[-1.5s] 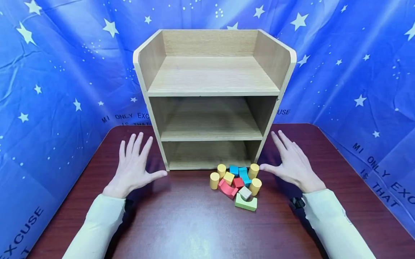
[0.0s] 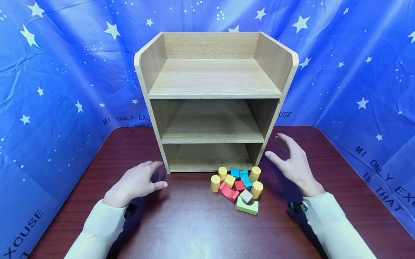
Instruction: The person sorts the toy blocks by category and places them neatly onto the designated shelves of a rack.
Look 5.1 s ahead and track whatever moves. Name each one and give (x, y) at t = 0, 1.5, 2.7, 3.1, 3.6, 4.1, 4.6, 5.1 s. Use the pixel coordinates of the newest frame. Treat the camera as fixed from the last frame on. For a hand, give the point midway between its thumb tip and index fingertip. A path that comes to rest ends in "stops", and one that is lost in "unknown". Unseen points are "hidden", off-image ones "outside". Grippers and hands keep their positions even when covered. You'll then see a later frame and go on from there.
left hand: (166, 174) (187, 176) (206, 178) (211, 179) (215, 178) (218, 180) (220, 181) (221, 183)
right hand: (276, 144) (267, 137) stops

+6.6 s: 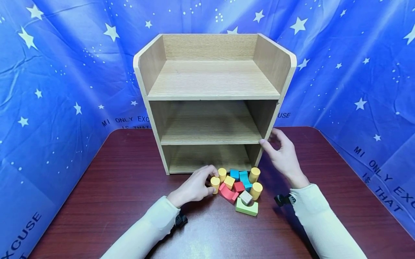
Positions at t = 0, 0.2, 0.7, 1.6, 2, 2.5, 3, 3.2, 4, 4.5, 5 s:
yellow cylinder block: (215, 185) (215, 185) (215, 184) (215, 183) (214, 182) (214, 179) (214, 176) (215, 174) (219, 167) (223, 160) (227, 152)

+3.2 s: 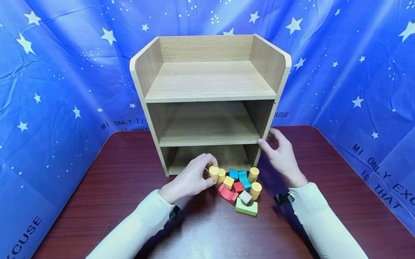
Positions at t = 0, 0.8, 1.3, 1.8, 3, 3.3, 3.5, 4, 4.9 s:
yellow cylinder block: (213, 175) (218, 167) (221, 160) (225, 152) (242, 126) (245, 119) (247, 113) (251, 96) (256, 80)
left hand: (217, 175) (221, 166) (224, 159) (229, 150) (246, 124) (250, 115) (253, 108) (256, 89) (262, 72)

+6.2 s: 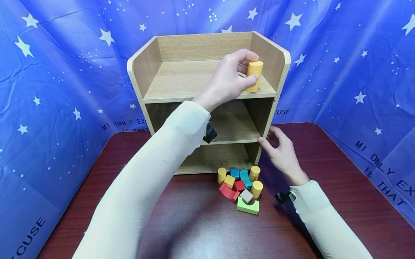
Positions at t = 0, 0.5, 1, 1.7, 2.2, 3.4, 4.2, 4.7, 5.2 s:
left hand: (260, 69) (260, 68) (250, 68) (233, 77) (229, 89) (228, 128) (227, 150) (227, 159) (226, 164)

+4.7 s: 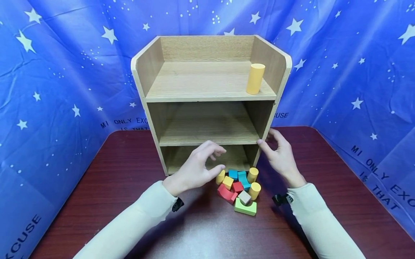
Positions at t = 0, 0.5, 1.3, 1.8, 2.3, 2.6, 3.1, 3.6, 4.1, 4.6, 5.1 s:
left hand: (228, 160) (226, 165) (225, 169) (226, 172) (227, 173) (227, 173) (226, 175) stops

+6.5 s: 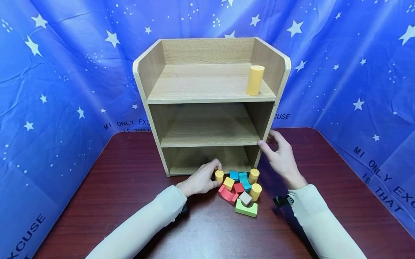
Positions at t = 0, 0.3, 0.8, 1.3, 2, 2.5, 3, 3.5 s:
yellow cylinder block: (219, 178) (219, 177) (218, 177) (217, 176) (216, 174) (217, 172) (217, 169) (217, 168)
left hand: (223, 177) (223, 178) (222, 177) (221, 176) (220, 173) (220, 172) (219, 169) (220, 168)

